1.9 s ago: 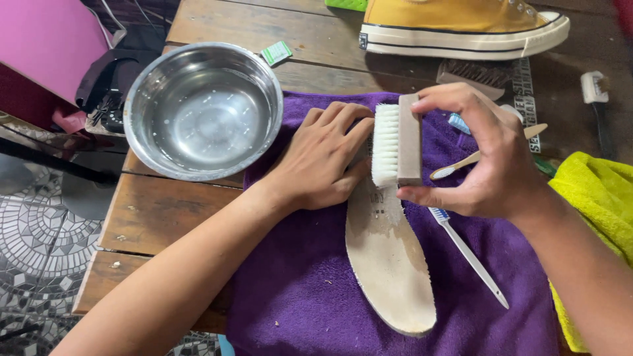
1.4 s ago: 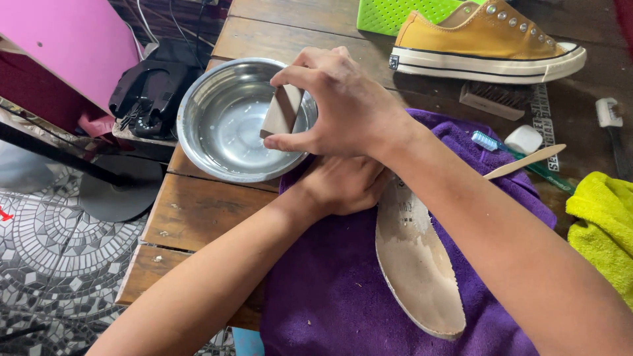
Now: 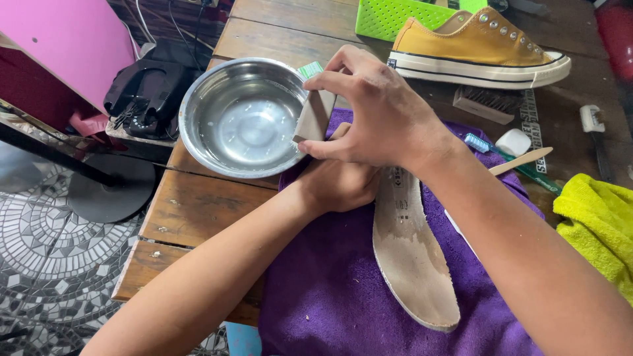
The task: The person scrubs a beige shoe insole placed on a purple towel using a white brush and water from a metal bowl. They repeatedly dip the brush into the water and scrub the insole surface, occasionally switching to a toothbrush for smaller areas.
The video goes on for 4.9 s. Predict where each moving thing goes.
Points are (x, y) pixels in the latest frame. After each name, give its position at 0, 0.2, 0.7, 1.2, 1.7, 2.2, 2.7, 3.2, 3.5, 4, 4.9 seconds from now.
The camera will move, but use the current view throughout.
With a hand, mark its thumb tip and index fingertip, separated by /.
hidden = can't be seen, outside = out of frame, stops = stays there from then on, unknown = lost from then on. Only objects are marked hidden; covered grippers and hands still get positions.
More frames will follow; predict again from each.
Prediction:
wooden block brush with white bristles: (314, 117) (321, 105) (436, 170) (426, 222) (431, 270) (440, 247) (439, 290) (450, 254) (445, 261) (451, 259) (454, 258)
left hand: (378, 170)/(372, 170) (370, 186)/(380, 161) (381, 168)/(411, 143) (386, 165)/(411, 146) (386, 168)/(411, 144) (387, 170)/(413, 144) (386, 169)/(413, 145) (390, 167)/(413, 146) stops
right hand: (302, 148)/(303, 87) (302, 133)/(315, 68) (447, 196)/(446, 145) (417, 264)/(410, 212) (428, 307)/(415, 250) (433, 291)/(424, 236) (431, 329)/(420, 288) (445, 297)/(435, 243) (443, 306)/(426, 252) (446, 298)/(437, 249) (451, 300)/(439, 248)

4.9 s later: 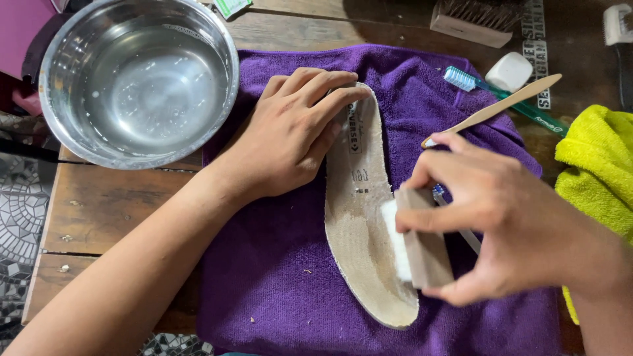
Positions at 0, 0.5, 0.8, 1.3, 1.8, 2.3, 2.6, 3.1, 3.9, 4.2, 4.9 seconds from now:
wooden block brush with white bristles: (418, 238) (413, 265) (406, 237) (394, 265) (393, 247) (378, 167) (366, 190) (362, 140) (361, 134) (353, 125) (342, 125)
left hand: (339, 126)/(367, 94) (336, 128)/(368, 94) (337, 126)/(368, 95) (338, 127)/(366, 94) (338, 128)/(364, 94) (338, 130)/(353, 65) (336, 131)/(351, 68) (317, 138)/(354, 71) (314, 139)/(331, 30) (306, 144)/(327, 30) (308, 132)/(319, 17)
right hand: (416, 287)/(398, 231) (412, 308)/(389, 255) (395, 287)/(386, 224) (398, 319)/(372, 259) (389, 302)/(366, 243) (368, 215)/(363, 150) (356, 241)/(344, 181) (353, 188)/(347, 123) (348, 180)/(351, 115) (344, 166)/(347, 105) (334, 168)/(340, 110)

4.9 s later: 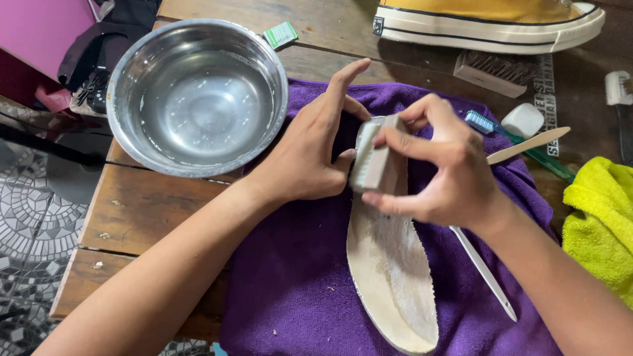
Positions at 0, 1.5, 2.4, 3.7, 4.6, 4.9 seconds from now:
wooden block brush with white bristles: (376, 156) (388, 178) (406, 163) (400, 135) (388, 131) (389, 180)
left hand: (342, 159)/(368, 63) (349, 158)/(383, 111) (351, 165)/(378, 127) (350, 164)/(377, 131) (351, 164)/(379, 86) (346, 167)/(380, 101)
right hand: (364, 194)/(375, 142) (377, 222)/(390, 166) (390, 204)/(404, 148) (386, 169)/(394, 121) (377, 169)/(384, 117) (380, 217)/(387, 164)

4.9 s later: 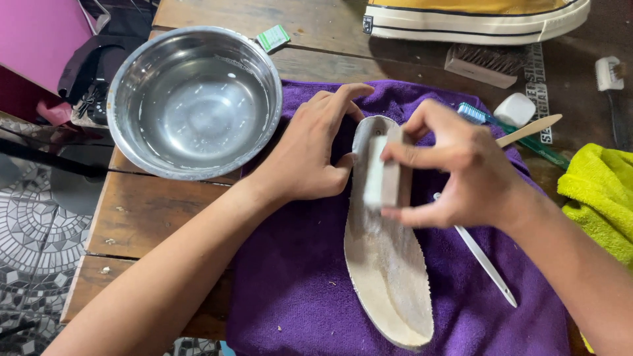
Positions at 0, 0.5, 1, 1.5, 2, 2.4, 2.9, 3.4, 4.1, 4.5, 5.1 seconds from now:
wooden block brush with white bristles: (387, 173) (407, 153) (442, 113) (244, 97) (228, 105) (238, 99) (255, 108) (261, 103) (400, 84) (391, 228) (393, 229)
beige shoe insole: (384, 232) (387, 230) (386, 230) (387, 229) (395, 230) (392, 226) (391, 223) (390, 222) (384, 231) (371, 236) (371, 231)
left hand: (344, 162)/(373, 96) (347, 160)/(375, 117) (349, 164)/(378, 118) (351, 157)/(345, 153) (361, 156)/(364, 154) (356, 158)/(355, 146) (350, 153)/(342, 153) (353, 151)/(344, 151) (349, 163)/(376, 115) stops
right hand: (380, 210)/(384, 157) (399, 188)/(408, 138) (446, 150)/(499, 40) (232, 137)/(231, 56) (208, 143)/(226, 81) (221, 137)/(223, 62) (239, 149)/(237, 78) (248, 147)/(247, 76) (417, 90)/(420, 29) (393, 282)/(378, 205) (387, 282)/(376, 214)

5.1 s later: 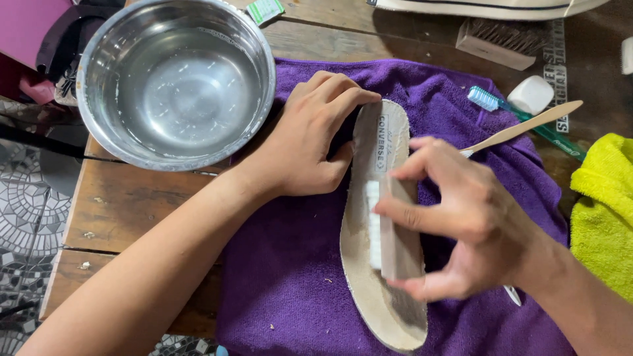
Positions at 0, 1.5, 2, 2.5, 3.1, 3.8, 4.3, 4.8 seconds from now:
wooden block brush with white bristles: (394, 227) (378, 211) (370, 282) (361, 253) (363, 275) (392, 187) (384, 227) (395, 190)
beige shoe insole: (370, 227) (376, 231) (378, 223) (380, 228) (377, 221) (379, 235) stops
right hand: (385, 282)/(376, 211) (367, 260)/(366, 194) (371, 337)/(355, 270) (357, 306)/(347, 239) (363, 328)/(348, 258) (378, 230)/(389, 169) (373, 281)/(378, 212) (383, 237)/(390, 174)

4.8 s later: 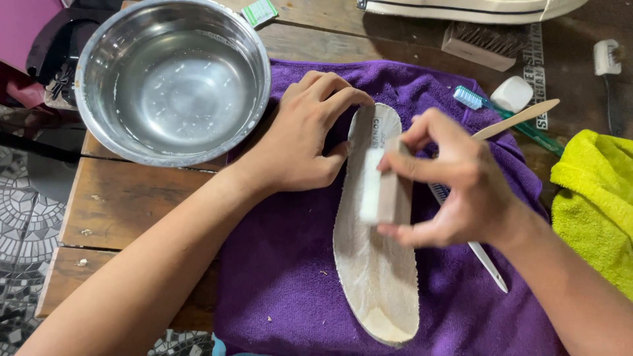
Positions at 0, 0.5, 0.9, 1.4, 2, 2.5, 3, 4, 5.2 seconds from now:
wooden block brush with white bristles: (387, 184) (403, 143) (404, 137) (400, 170) (398, 174) (397, 137) (379, 160) (393, 130) (404, 187)
right hand: (376, 229)/(381, 169) (390, 177)/(407, 127) (391, 172)/(405, 122) (388, 211)/(403, 151) (382, 215)/(391, 156) (380, 168)/(402, 114) (363, 202)/(381, 132) (379, 167)/(398, 110) (393, 231)/(402, 174)

